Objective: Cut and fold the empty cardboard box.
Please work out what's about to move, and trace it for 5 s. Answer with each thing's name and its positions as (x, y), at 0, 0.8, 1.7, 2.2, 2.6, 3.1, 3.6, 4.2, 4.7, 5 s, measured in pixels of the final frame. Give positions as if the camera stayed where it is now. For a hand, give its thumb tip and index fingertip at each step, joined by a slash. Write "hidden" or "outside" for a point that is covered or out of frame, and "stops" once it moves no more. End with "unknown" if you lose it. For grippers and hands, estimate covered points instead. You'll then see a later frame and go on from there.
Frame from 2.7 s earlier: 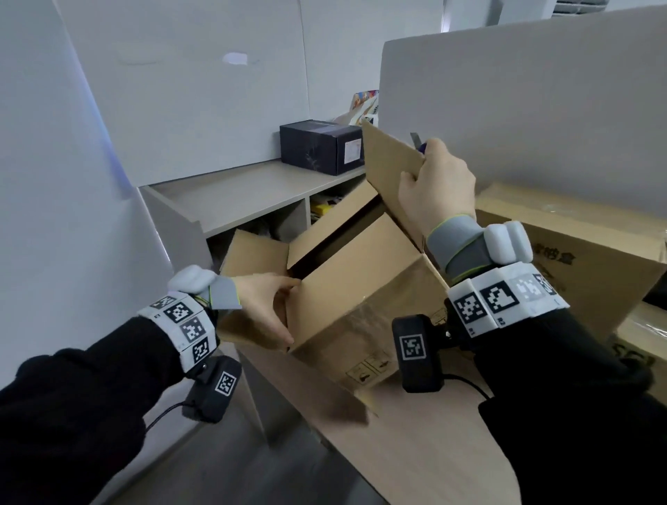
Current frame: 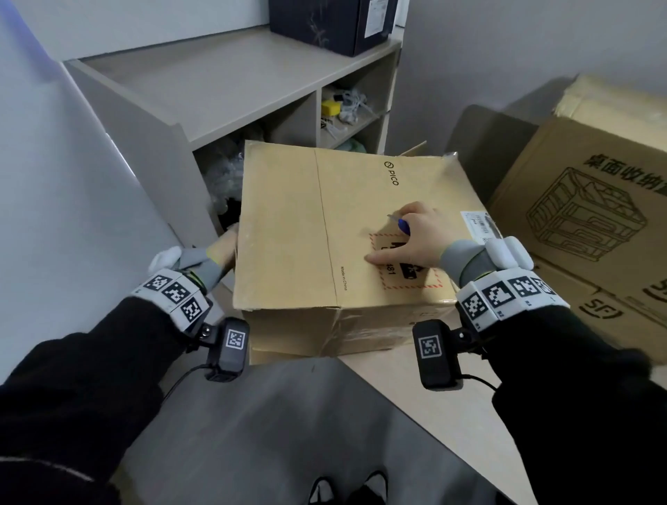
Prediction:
PICO cardboard box: (349, 245) (387, 269) (389, 277) (374, 348) (362, 344) (363, 333) (360, 323) (367, 331) (366, 333) (359, 331)
blue box cutter: (403, 225) (422, 221) (430, 236) (414, 301) (395, 337) (393, 324) (389, 308) (407, 311) (440, 348) (435, 347)
left hand: (258, 229)/(266, 231) (277, 183)/(337, 210) (303, 224)/(314, 220) (313, 289)/(309, 262) (292, 326)/(291, 296) (290, 327)/(275, 295) (282, 317)/(277, 280) (307, 337)/(293, 288) (316, 341)/(302, 296) (304, 316)/(296, 275)
right hand: (365, 254)/(396, 228) (393, 227)/(413, 242) (396, 262)/(436, 260) (391, 329)/(420, 325) (387, 348)/(399, 355) (387, 334)/(398, 339) (392, 321)/(397, 323) (405, 323)/(408, 327) (424, 357)/(440, 355) (412, 359)/(429, 353)

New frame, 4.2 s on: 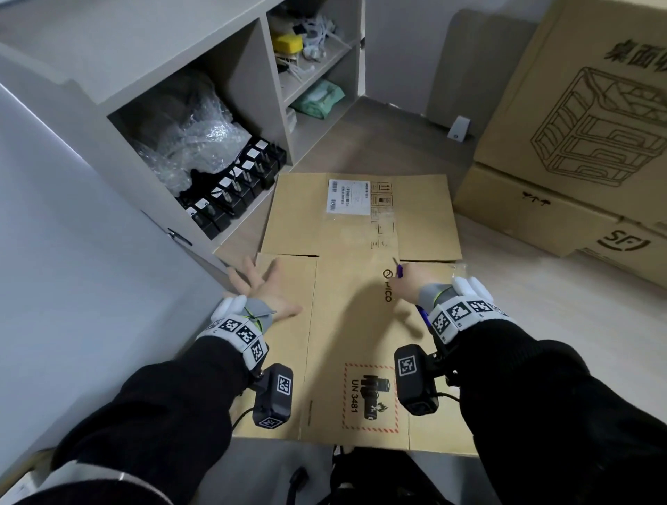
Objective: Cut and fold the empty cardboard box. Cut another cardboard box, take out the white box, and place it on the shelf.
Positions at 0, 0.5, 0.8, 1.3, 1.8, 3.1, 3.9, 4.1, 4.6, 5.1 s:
PICO cardboard box: (356, 300) (358, 301) (350, 300) (354, 304) (366, 280) (361, 203) (371, 297) stops
blue box cutter: (400, 272) (441, 306) (436, 306) (446, 298) (453, 293) (431, 232) outside outside outside outside
cardboard box with organizer drawing: (589, 115) (589, 115) (589, 115) (589, 115) (589, 115) (589, 115) (589, 115) outside outside outside
left hand: (297, 312)/(277, 260) (307, 314)/(288, 267) (291, 290)/(278, 247) (293, 300)/(286, 251) (302, 261)/(302, 221) (346, 231)/(337, 188) (626, 37)/(580, 46) outside/(628, 4) outside/(622, 34) outside/(601, 20)
right hand: (400, 285)/(402, 290) (425, 318)/(443, 314) (411, 322)/(430, 313) (432, 322)/(448, 307) (426, 307)/(445, 307) (426, 233)/(440, 243) (629, 127)/(660, 143) outside outside outside

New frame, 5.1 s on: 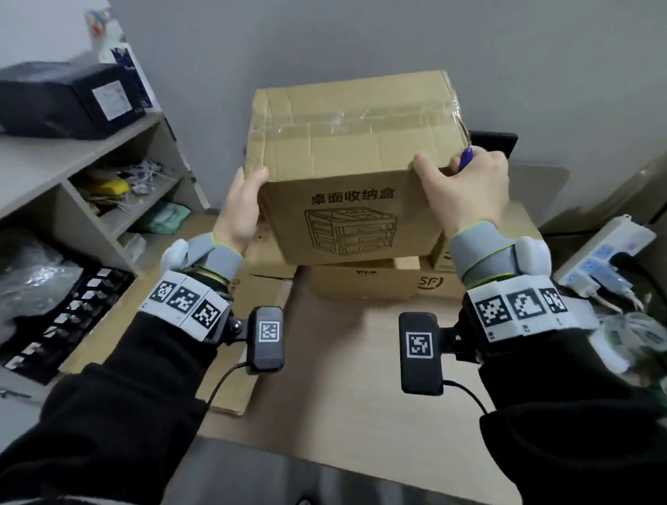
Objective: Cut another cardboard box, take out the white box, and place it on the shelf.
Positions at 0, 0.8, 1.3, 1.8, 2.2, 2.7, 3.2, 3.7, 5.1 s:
blue box cutter: (466, 157) (257, 257) (303, 283) (269, 231) (266, 234) (263, 237) (259, 239) (270, 258) (258, 225)
cardboard box with organizer drawing: (352, 172) (202, 288) (221, 285) (180, 298) (178, 296) (181, 297) (179, 296) (181, 296) (223, 319)
left hand: (265, 163)/(264, 164) (90, 300)/(97, 305) (189, 217)/(185, 205) (257, 227)/(242, 218) (255, 222)/(237, 228) (253, 222)/(240, 226) (255, 224)/(241, 227) (255, 225)/(242, 227) (190, 257)/(150, 224)
right hand: (425, 152)/(452, 174) (228, 268)/(253, 277) (277, 238)/(280, 249) (268, 231)/(265, 236) (265, 235)/(261, 241) (264, 241)/(260, 247) (263, 243)/(261, 249) (263, 258)/(263, 263) (233, 235)/(253, 237)

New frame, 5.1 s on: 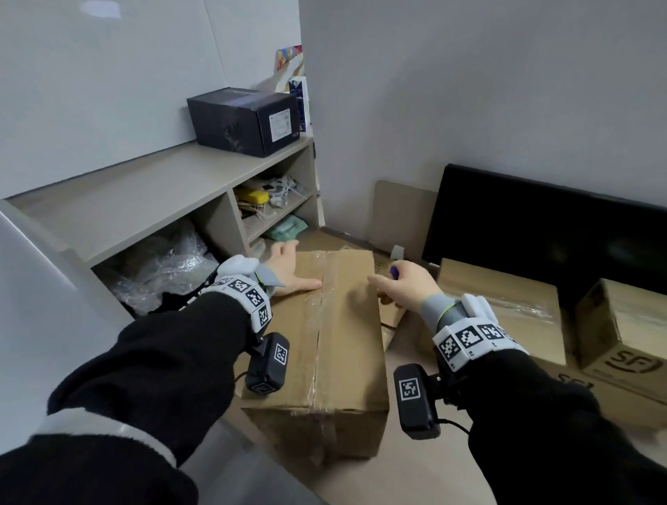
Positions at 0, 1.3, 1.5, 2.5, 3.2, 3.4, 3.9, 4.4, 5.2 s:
blue box cutter: (395, 273) (428, 303) (426, 300) (391, 260) stops
cardboard box with organizer drawing: (321, 344) (309, 291) (311, 291) (303, 291) stops
left hand: (319, 284)/(291, 242) (391, 252)/(355, 235) (386, 252)/(361, 244) (377, 247)/(359, 243) stops
right hand: (367, 276)/(388, 284) (408, 268)/(404, 275) (399, 266)/(395, 272) (397, 259)/(389, 269) (396, 260)/(390, 267) stops

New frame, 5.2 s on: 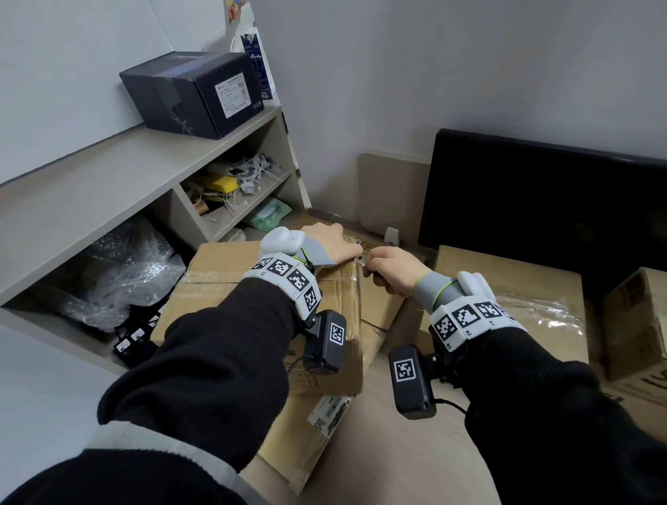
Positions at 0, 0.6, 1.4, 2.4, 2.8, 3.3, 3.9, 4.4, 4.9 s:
blue box cutter: (368, 267) (364, 269) (364, 291) (318, 256) (225, 280) (190, 281) (187, 284) (192, 288) (211, 290)
cardboard box with organizer drawing: (266, 304) (268, 306) (265, 309) (280, 324) (246, 335) (231, 340) (228, 344) (230, 348) (245, 340)
left hand: (356, 245)/(334, 237) (355, 249)/(335, 241) (353, 254)/(338, 243) (251, 277)/(214, 253) (205, 302)/(174, 300) (197, 295)/(169, 314) (198, 297)/(171, 314) (199, 298)/(167, 316) (198, 297)/(175, 312)
right hand: (373, 266)/(368, 276) (368, 268)/(367, 278) (365, 294)/(367, 302) (316, 259)/(312, 266) (221, 283)/(222, 280) (183, 283)/(177, 278) (178, 285)/(173, 282) (188, 290)/(185, 295) (209, 289)/(209, 296)

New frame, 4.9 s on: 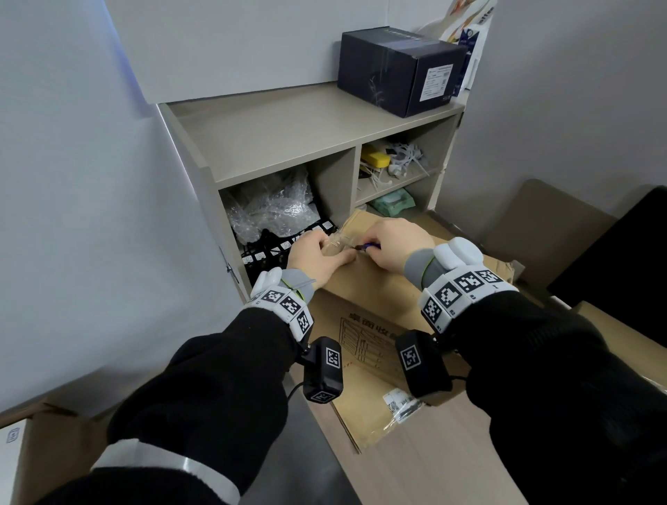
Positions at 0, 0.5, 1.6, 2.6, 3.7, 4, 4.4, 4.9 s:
blue box cutter: (369, 247) (364, 237) (411, 262) (483, 294) (562, 303) (540, 308) (527, 340) (478, 323)
cardboard box with organizer drawing: (377, 302) (377, 300) (392, 304) (423, 313) (436, 317) (430, 321) (414, 314) (407, 317)
left hand: (356, 248)/(328, 252) (359, 252)/(344, 246) (352, 237)/(340, 245) (462, 271)/(451, 270) (481, 256)/(452, 270) (482, 277)/(441, 285) (409, 378)/(401, 342) (380, 347)/(408, 308)
right hand: (370, 245)/(362, 251) (361, 232)/(354, 229) (411, 261)/(402, 264) (485, 297)/(473, 292) (562, 304)/(552, 300) (533, 309)/(540, 307) (527, 337)/(542, 344) (433, 340)/(487, 328)

